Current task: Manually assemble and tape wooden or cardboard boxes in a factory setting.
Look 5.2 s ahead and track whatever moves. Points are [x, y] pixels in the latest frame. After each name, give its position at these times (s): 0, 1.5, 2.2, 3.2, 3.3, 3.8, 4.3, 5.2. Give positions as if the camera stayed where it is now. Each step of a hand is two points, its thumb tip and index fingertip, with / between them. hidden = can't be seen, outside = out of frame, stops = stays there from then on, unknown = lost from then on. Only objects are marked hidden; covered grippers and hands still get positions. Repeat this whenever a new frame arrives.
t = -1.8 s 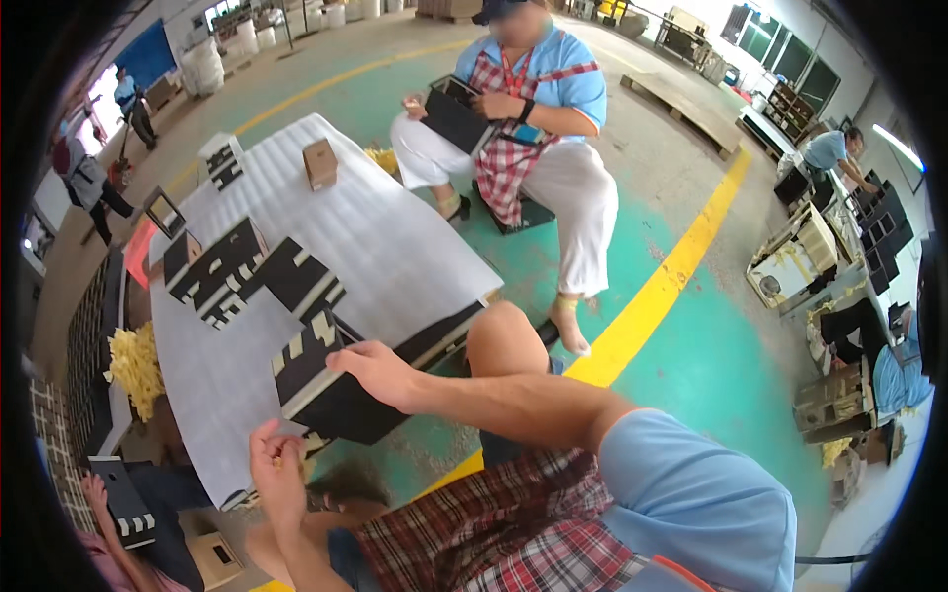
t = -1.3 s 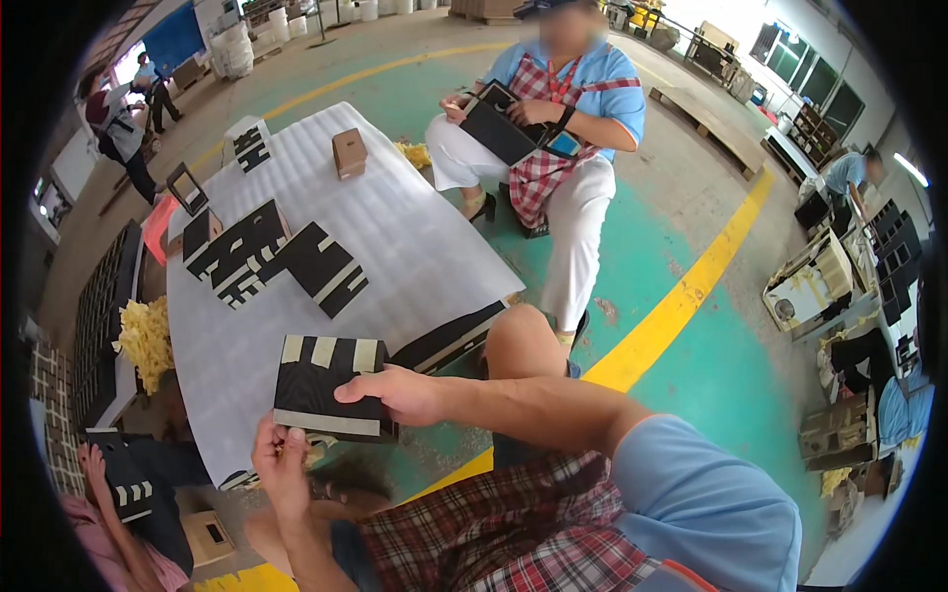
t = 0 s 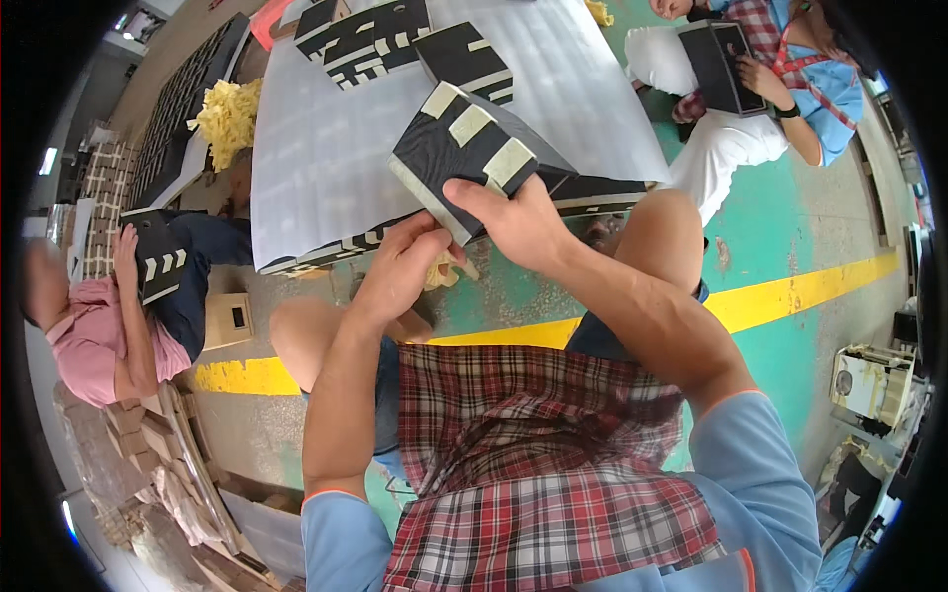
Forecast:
black wooden box: [474, 154] [500, 162] [500, 155] [496, 160] [496, 157] [492, 158] stops
wad of yellow masking tape: [446, 269] [454, 293] [460, 289] [459, 285] [459, 286] [458, 285] stops
left hand: [443, 233]/[455, 241] [460, 237]/[458, 254] [458, 231]/[461, 254] [461, 234]/[469, 246] [462, 238]/[469, 250] [454, 235]/[458, 257] [448, 234]/[449, 257] [442, 232]/[445, 258]
right hand: [453, 188]/[446, 171] [447, 201]/[441, 189] [455, 196]/[447, 178] [450, 209]/[443, 192] [451, 212]/[442, 195] [451, 199]/[446, 182] [446, 201]/[445, 195] [448, 199]/[442, 185]

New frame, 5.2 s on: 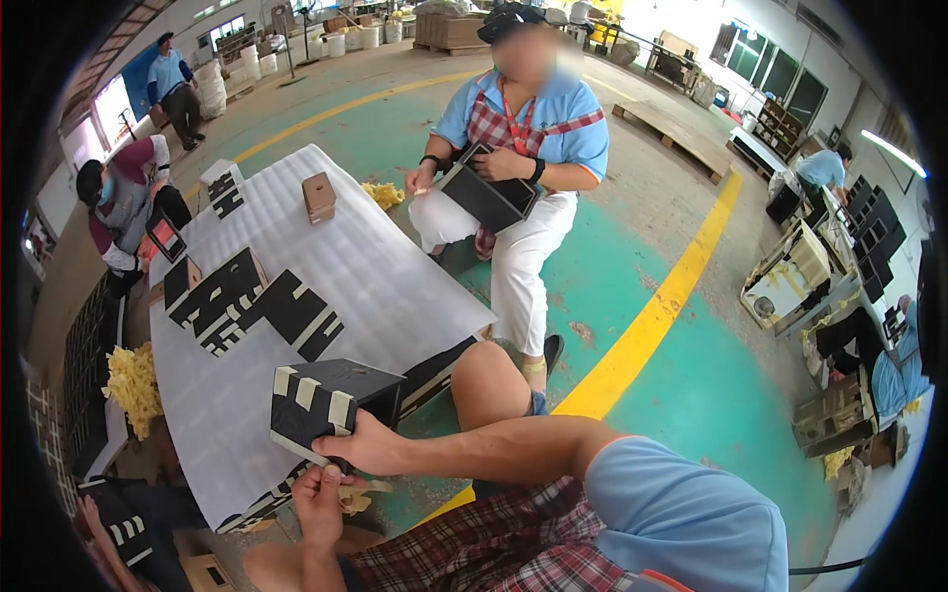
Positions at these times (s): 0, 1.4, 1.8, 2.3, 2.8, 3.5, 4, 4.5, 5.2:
black wooden box: [335, 404] [343, 406] [352, 409] [341, 392] [353, 386] [315, 411] [341, 425] [343, 426] [341, 443]
wad of yellow masking tape: [355, 497] [357, 479] [345, 477] [256, 475] [310, 474] [273, 482] [194, 502] [293, 477] [272, 456]
left hand: [330, 465]/[343, 481] [335, 454]/[348, 467] [329, 450]/[328, 469] [221, 473]/[229, 486] [292, 466]/[286, 450] [250, 463]/[228, 452] [176, 506]/[168, 499] [282, 462]/[278, 453] [321, 474]/[318, 462]
right hand: [321, 442]/[314, 432] [341, 421]/[326, 408] [332, 431]/[322, 417] [371, 412]/[345, 392] [371, 393]/[352, 372] [344, 454]/[305, 414] [370, 441]/[336, 411] [372, 450]/[343, 422] [353, 470]/[323, 438]

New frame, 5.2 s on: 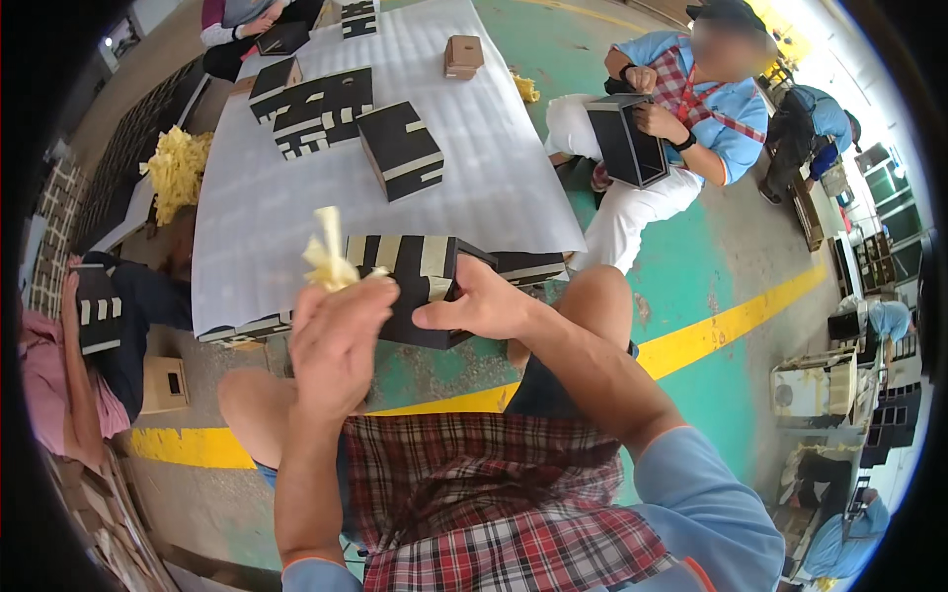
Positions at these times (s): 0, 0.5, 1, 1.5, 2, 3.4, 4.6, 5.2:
black wooden box: [418, 284] [409, 304] [443, 265] [451, 251] [441, 242] [422, 265] [442, 299] [438, 277]
wad of yellow masking tape: [332, 263] [387, 266] [393, 259] [352, 270] [347, 281] [295, 274] [355, 283] [331, 283]
left hand: [378, 309]/[386, 293] [432, 327]/[435, 313] [428, 324]/[426, 319] [422, 308]/[397, 308] [412, 310]/[399, 308] [320, 275]/[315, 252] [397, 314]/[374, 287] [352, 308]/[355, 292]
right hand: [416, 320]/[396, 270] [430, 354]/[411, 320] [431, 339]/[439, 319] [422, 341]/[423, 306] [411, 345]/[438, 321] [428, 271]/[415, 249] [438, 322]/[423, 298] [423, 290]/[442, 279]

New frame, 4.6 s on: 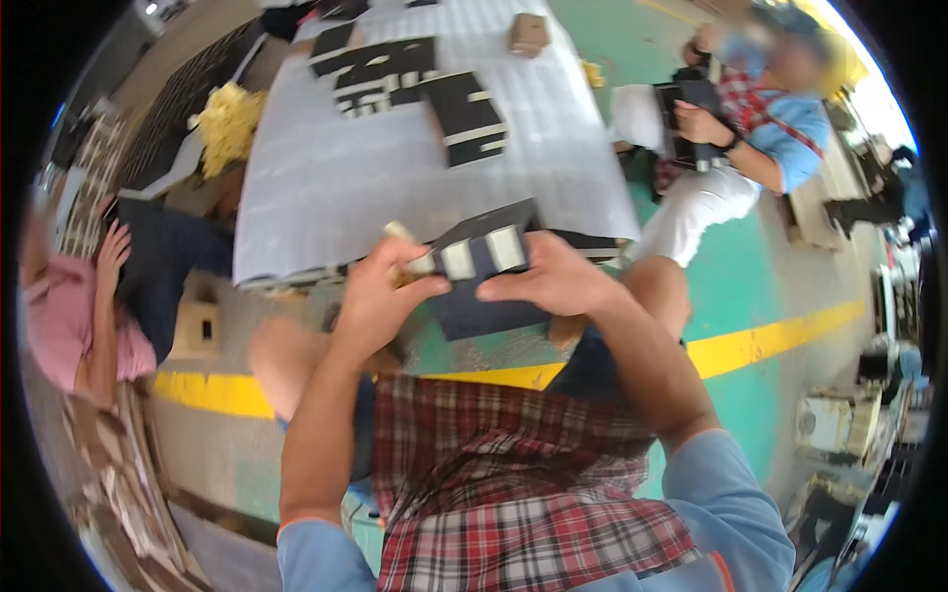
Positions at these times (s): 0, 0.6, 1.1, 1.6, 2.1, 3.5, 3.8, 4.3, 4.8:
black wooden box: [489, 271] [486, 249] [472, 219] [474, 236] [484, 229] [485, 237] [477, 258] [475, 258] [463, 252]
wad of yellow masking tape: [400, 249] [376, 247] [351, 253] [366, 213] [388, 220] [406, 221] [403, 228] [304, 229] [320, 227]
left hand: [440, 283]/[419, 254] [395, 274]/[399, 259] [365, 258]/[374, 251] [446, 256]/[418, 206] [429, 257]/[421, 236] [447, 277]/[435, 239] [454, 292]/[438, 251] [313, 222]/[316, 220] [312, 218]/[316, 214]
right hand: [483, 294]/[469, 269] [470, 260]/[489, 252] [482, 239]/[485, 231] [474, 249]/[471, 238] [470, 265]/[477, 254] [479, 269]/[484, 261] [474, 277]/[476, 263] [486, 305]/[488, 280] [481, 289]/[487, 269]

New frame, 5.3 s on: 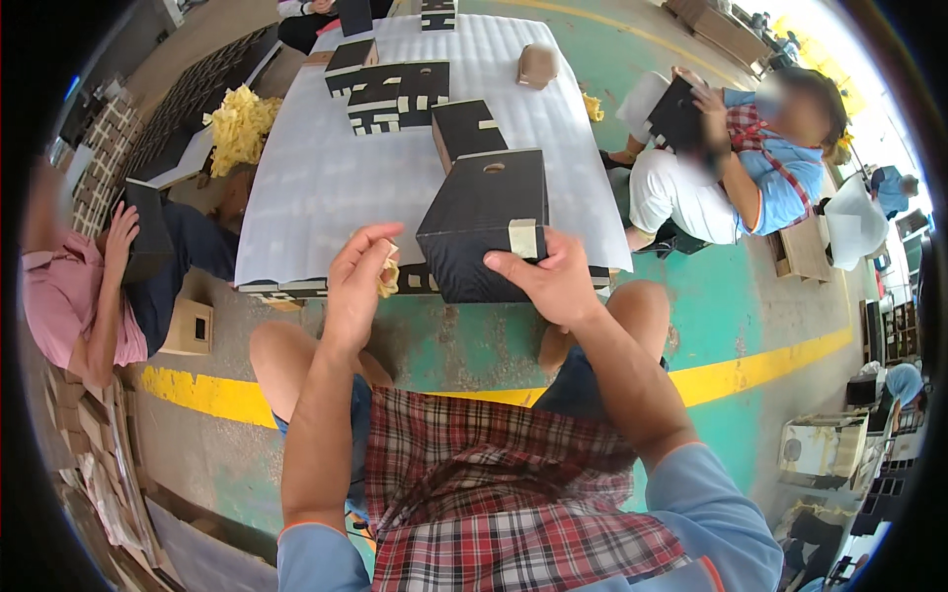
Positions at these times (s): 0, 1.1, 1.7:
black wooden box: [484, 225] [558, 174] [549, 203]
wad of yellow masking tape: [387, 272] [384, 271] [448, 291]
left hand: [383, 243]/[399, 231] [384, 247]/[396, 257] [448, 253]/[471, 250]
right hand: [492, 257]/[493, 244] [536, 218]/[536, 187] [492, 251]/[502, 224]

